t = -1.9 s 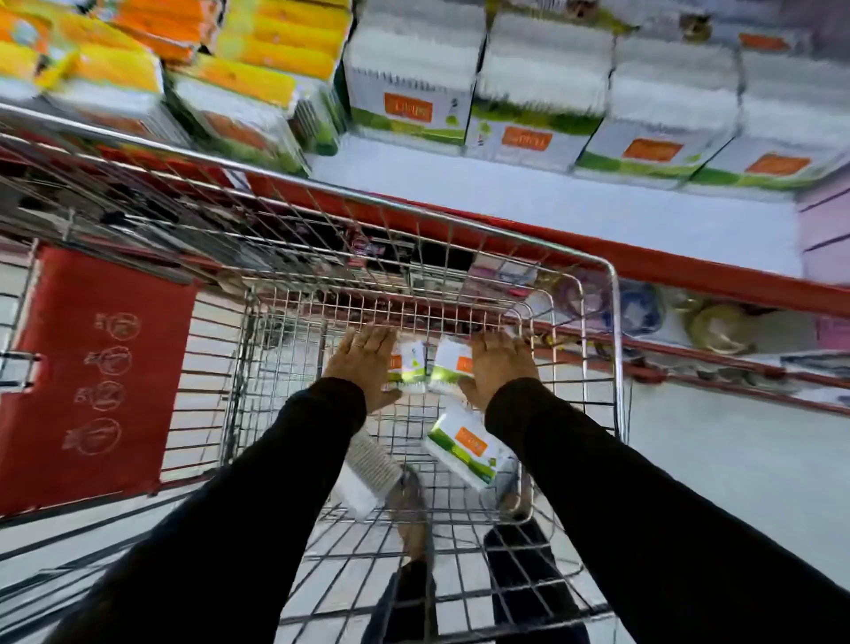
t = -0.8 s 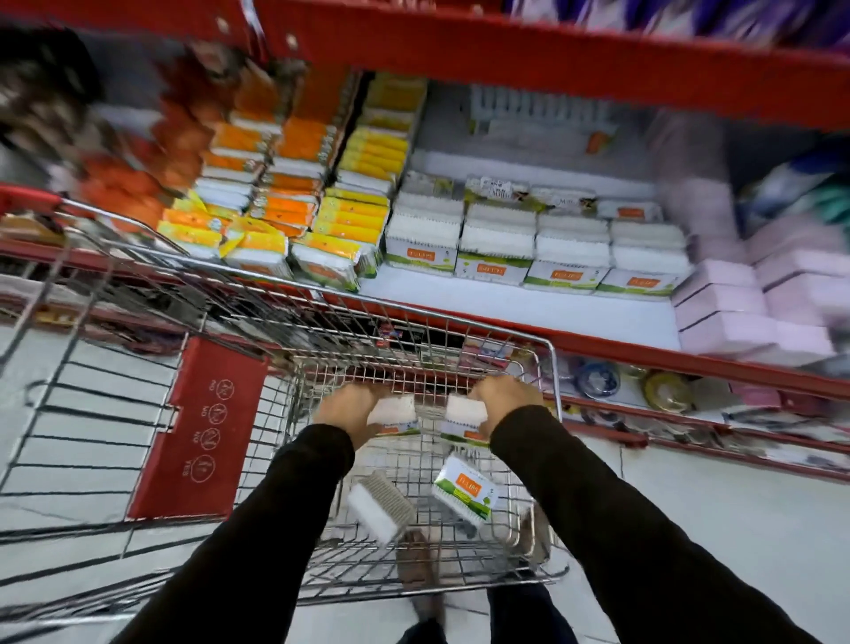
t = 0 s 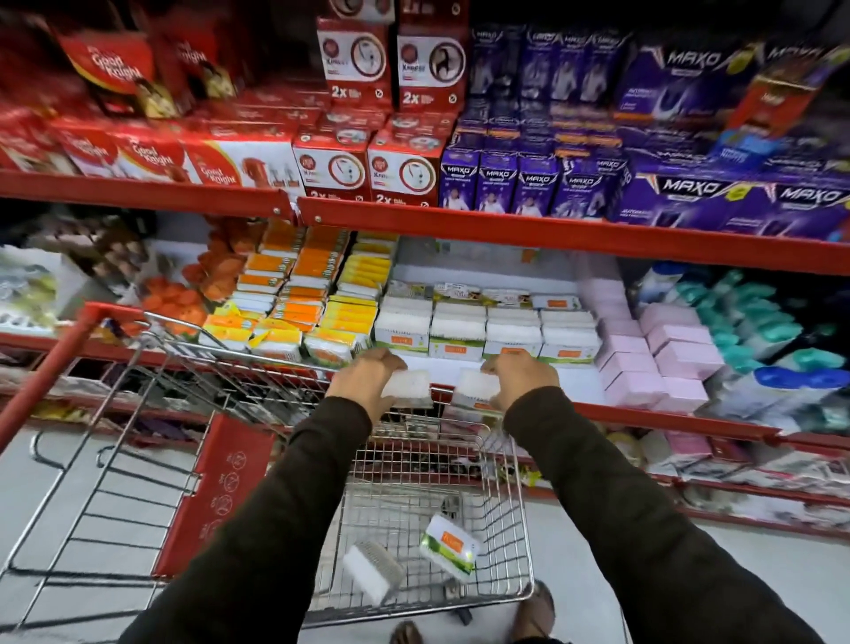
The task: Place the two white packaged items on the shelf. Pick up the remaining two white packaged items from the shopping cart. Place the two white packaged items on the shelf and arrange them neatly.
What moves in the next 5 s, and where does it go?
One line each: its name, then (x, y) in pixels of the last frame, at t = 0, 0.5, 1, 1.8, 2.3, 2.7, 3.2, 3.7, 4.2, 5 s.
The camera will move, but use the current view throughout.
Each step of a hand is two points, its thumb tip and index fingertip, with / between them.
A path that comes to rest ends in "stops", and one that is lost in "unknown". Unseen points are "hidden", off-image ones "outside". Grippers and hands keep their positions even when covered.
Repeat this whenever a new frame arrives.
white Tulips cotton swab pack: (404, 389) (404, 363) (406, 358) (394, 359) stops
white Tulips cotton swab pack: (478, 390) (451, 363) (445, 360) (453, 364) stops
white Tulips cotton swab pack: (373, 572) (373, 572) (373, 572) (380, 580) (396, 550) (394, 517) (410, 440) (532, 367) (520, 373) (515, 366)
white Tulips cotton swab pack: (450, 547) (450, 547) (450, 547) (442, 543) (441, 552) (445, 517) (465, 437) (586, 361) (571, 369) (579, 372)
left hand: (390, 395)/(402, 362) (379, 361)/(403, 336) (393, 361)/(413, 334) (354, 588)/(372, 571) (385, 547)/(400, 529) (394, 524)/(402, 499) (414, 441)/(418, 424) (531, 369)/(538, 340) (522, 372)/(524, 352) (503, 358)/(504, 378)
right hand: (500, 395)/(485, 363) (476, 360)/(461, 346) (450, 366)/(446, 346) (438, 550)/(451, 519) (447, 552)/(450, 506) (447, 522)/(452, 506) (465, 449)/(468, 417) (593, 372)/(579, 342) (587, 370)/(570, 355) (615, 371)/(582, 393)

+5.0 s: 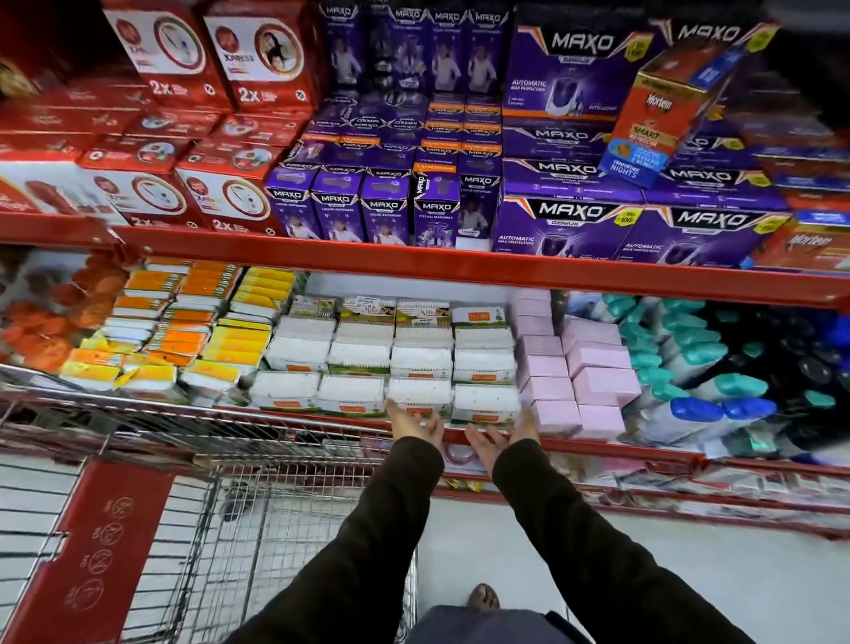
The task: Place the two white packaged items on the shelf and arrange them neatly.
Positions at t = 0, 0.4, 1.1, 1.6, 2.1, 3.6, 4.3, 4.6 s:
white Tulips cotton swab pack: (284, 392) (284, 392) (284, 392) (284, 392) (284, 392) (300, 381) (291, 380) (291, 380)
white Tulips cotton swab pack: (351, 396) (351, 396) (352, 394) (355, 390) (359, 384) (355, 381) stops
white Tulips cotton swab pack: (485, 404) (486, 392) stops
left hand: (392, 397)/(404, 412) (395, 376)/(405, 397) (323, 398)/(344, 414) (321, 376)/(333, 394) (323, 373)/(340, 393) (260, 353)/(292, 378) (336, 351)/(329, 324) (336, 351)/(330, 321)
right hand: (521, 404)/(492, 424) (524, 378)/(497, 391) (476, 383)/(450, 406) (455, 375)/(427, 398) (456, 372)/(427, 400) (382, 352)/(358, 398) (357, 365)/(368, 329) (369, 358)/(381, 320)

